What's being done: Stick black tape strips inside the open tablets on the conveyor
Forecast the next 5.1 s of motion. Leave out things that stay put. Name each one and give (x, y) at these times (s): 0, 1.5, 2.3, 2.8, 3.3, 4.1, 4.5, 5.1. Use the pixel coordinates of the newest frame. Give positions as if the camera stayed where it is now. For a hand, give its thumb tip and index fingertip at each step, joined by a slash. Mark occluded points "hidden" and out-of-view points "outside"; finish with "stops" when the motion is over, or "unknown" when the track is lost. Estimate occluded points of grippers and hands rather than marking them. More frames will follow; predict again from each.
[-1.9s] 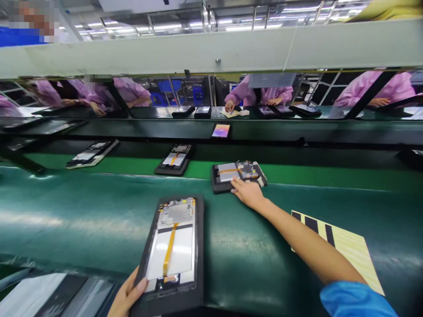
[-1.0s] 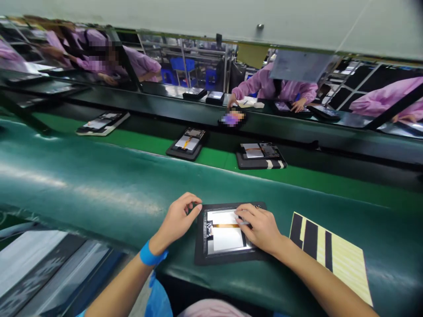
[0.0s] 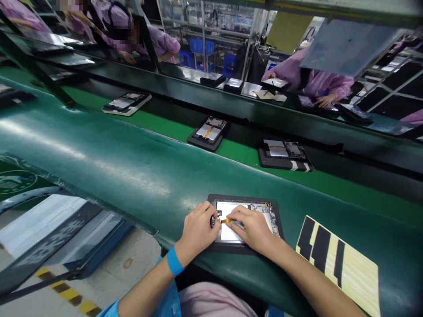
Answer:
metal tweezers: (234, 222) (230, 220) (230, 217) (234, 226) (233, 232) (233, 237) (233, 237) (235, 240)
left hand: (212, 218)/(215, 221) (213, 238)/(222, 224) stops
right hand: (228, 223)/(225, 221) (231, 219)/(227, 222) (231, 218)/(229, 221) (231, 224)/(228, 221) (227, 222)/(224, 225) (228, 223)/(224, 225) (228, 223)/(221, 223) (227, 231)/(222, 224)

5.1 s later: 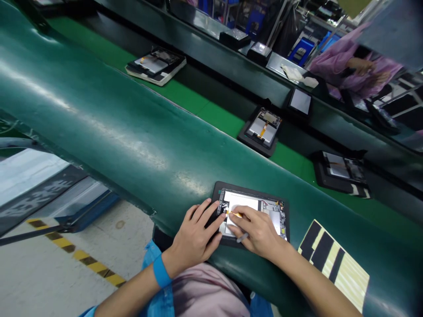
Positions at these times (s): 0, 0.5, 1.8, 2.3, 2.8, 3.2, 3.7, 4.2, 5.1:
metal tweezers: (243, 237) (244, 234) hidden hidden (368, 255) (334, 260) (321, 254) (321, 255) (276, 233)
small black tape strip: hidden hidden hidden hidden hidden hidden hidden (314, 252) (255, 222)
left hand: (218, 231)/(225, 216) (219, 231)/(228, 214) (220, 230)/(231, 212) (218, 232)/(226, 218) (215, 227)/(226, 213) (236, 237)/(247, 224) (306, 287)/(308, 262) (301, 282)/(305, 258) (268, 295)/(267, 274)
right hand: (233, 226)/(228, 217) (237, 227)/(231, 214) (226, 209)/(230, 212) (255, 206)/(255, 212) (346, 238)/(344, 236) (322, 249)/(315, 249) (316, 247)/(311, 249) (318, 249)/(314, 252) (269, 229)/(266, 234)

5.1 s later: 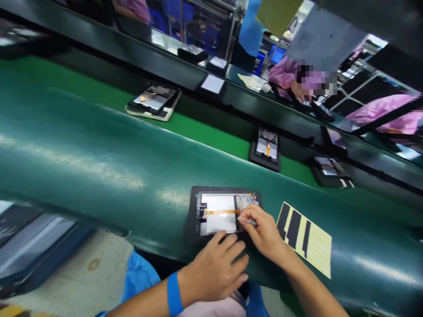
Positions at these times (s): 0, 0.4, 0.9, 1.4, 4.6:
open tablet on black foam tray: (266, 148) (266, 148) (266, 148) (266, 148) (222, 226)
metal tweezers: (249, 221) (214, 213) (213, 212) (236, 246) hidden
small black tape strip: (233, 217) (204, 211) (203, 212) (204, 214) hidden
left hand: (249, 278)/(247, 260) (195, 240)/(201, 228) (204, 237)/(207, 215) (198, 231)/(201, 207) (194, 208)/(197, 197)
right hand: (244, 219)/(242, 225) (210, 214)/(208, 216) (211, 210)/(209, 212) (227, 251)/(223, 226) (221, 298)/(214, 283)

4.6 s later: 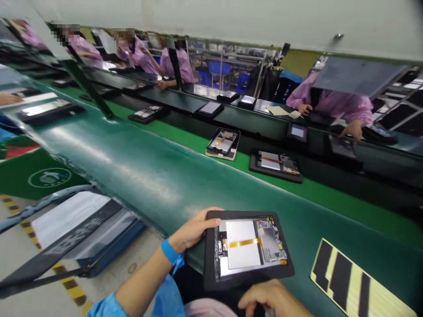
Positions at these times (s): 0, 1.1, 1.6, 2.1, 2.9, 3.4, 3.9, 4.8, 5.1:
open tablet on black foam tray: (247, 247) (246, 235) stops
metal tweezers: hidden (238, 240) (238, 245) (235, 248) (236, 249) hidden hidden hidden hidden
left hand: (223, 222)/(225, 214) (223, 228)/(225, 233) (221, 228)/(223, 231) (215, 229)/(219, 232) (218, 249)/(226, 235) stops
right hand: outside/(238, 310) (232, 236)/(231, 234) (234, 232)/(232, 234) (235, 234)/(230, 234) (235, 236)/(228, 236) (230, 253)/(227, 233) (237, 256)/(230, 236) (229, 228)/(230, 232) (266, 232)/(262, 232)

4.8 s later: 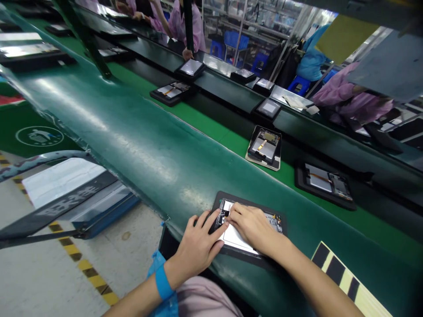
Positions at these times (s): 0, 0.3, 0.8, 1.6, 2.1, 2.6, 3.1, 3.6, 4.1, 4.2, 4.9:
metal tweezers: hidden hidden (367, 302) (328, 288) (328, 287) (331, 289) (357, 301) (239, 234) (231, 218) (232, 217) (257, 236)
small black tape strip: hidden hidden hidden (314, 277) (314, 277) (317, 279) (340, 287) (273, 246) (224, 216) (225, 216) (221, 212)
left hand: (221, 238)/(228, 224) (219, 240)/(228, 225) (301, 313)/(306, 287) (308, 312)/(312, 284) (309, 312)/(312, 282) (310, 312)/(315, 283) outside/(320, 289) (238, 293)/(242, 285) (218, 247)/(223, 230) (220, 247)/(226, 227) (227, 242)/(227, 217)
right hand: (230, 218)/(230, 222) (270, 228)/(265, 227) (351, 284)/(344, 287) (326, 282)/(315, 277) (324, 278)/(317, 280) (326, 280)/(322, 285) (345, 286)/(341, 292) (240, 234)/(237, 234) (228, 218)/(228, 220) (229, 217)/(228, 220) (255, 234)/(253, 229)

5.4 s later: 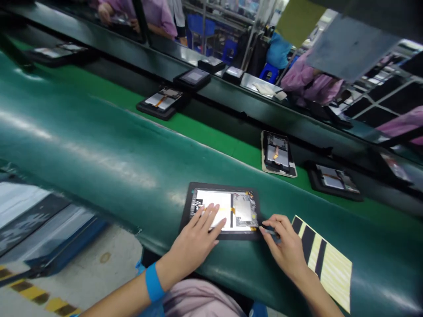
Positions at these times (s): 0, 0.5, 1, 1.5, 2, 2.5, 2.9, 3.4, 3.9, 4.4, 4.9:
open tablet on black foam tray: (221, 210) (225, 140) (240, 133) stops
open tablet on white-edged tray: (278, 153) (278, 153) (278, 153) (284, 158) (289, 158) (257, 183) (239, 203) (230, 233) stops
metal tweezers: (270, 232) (279, 233) hidden hidden hidden hidden (267, 248) (224, 223) (221, 235) hidden hidden
left hand: (219, 239)/(226, 219) (217, 160)/(223, 147) (225, 211)/(232, 200) (212, 234)/(220, 223) (222, 231)/(224, 216) (252, 194)/(247, 190) (221, 212)/(222, 201) (187, 219)/(189, 218) (200, 215)/(201, 219) (197, 228)/(205, 222) (197, 234)/(206, 221)
right hand: (265, 229)/(263, 226) (277, 231)/(274, 229) (301, 185)/(301, 189) (290, 170)/(298, 176) (295, 164)/(302, 174) (254, 210)/(251, 208) (248, 247)/(242, 240) (219, 219)/(218, 218) (216, 223)/(213, 225) stops

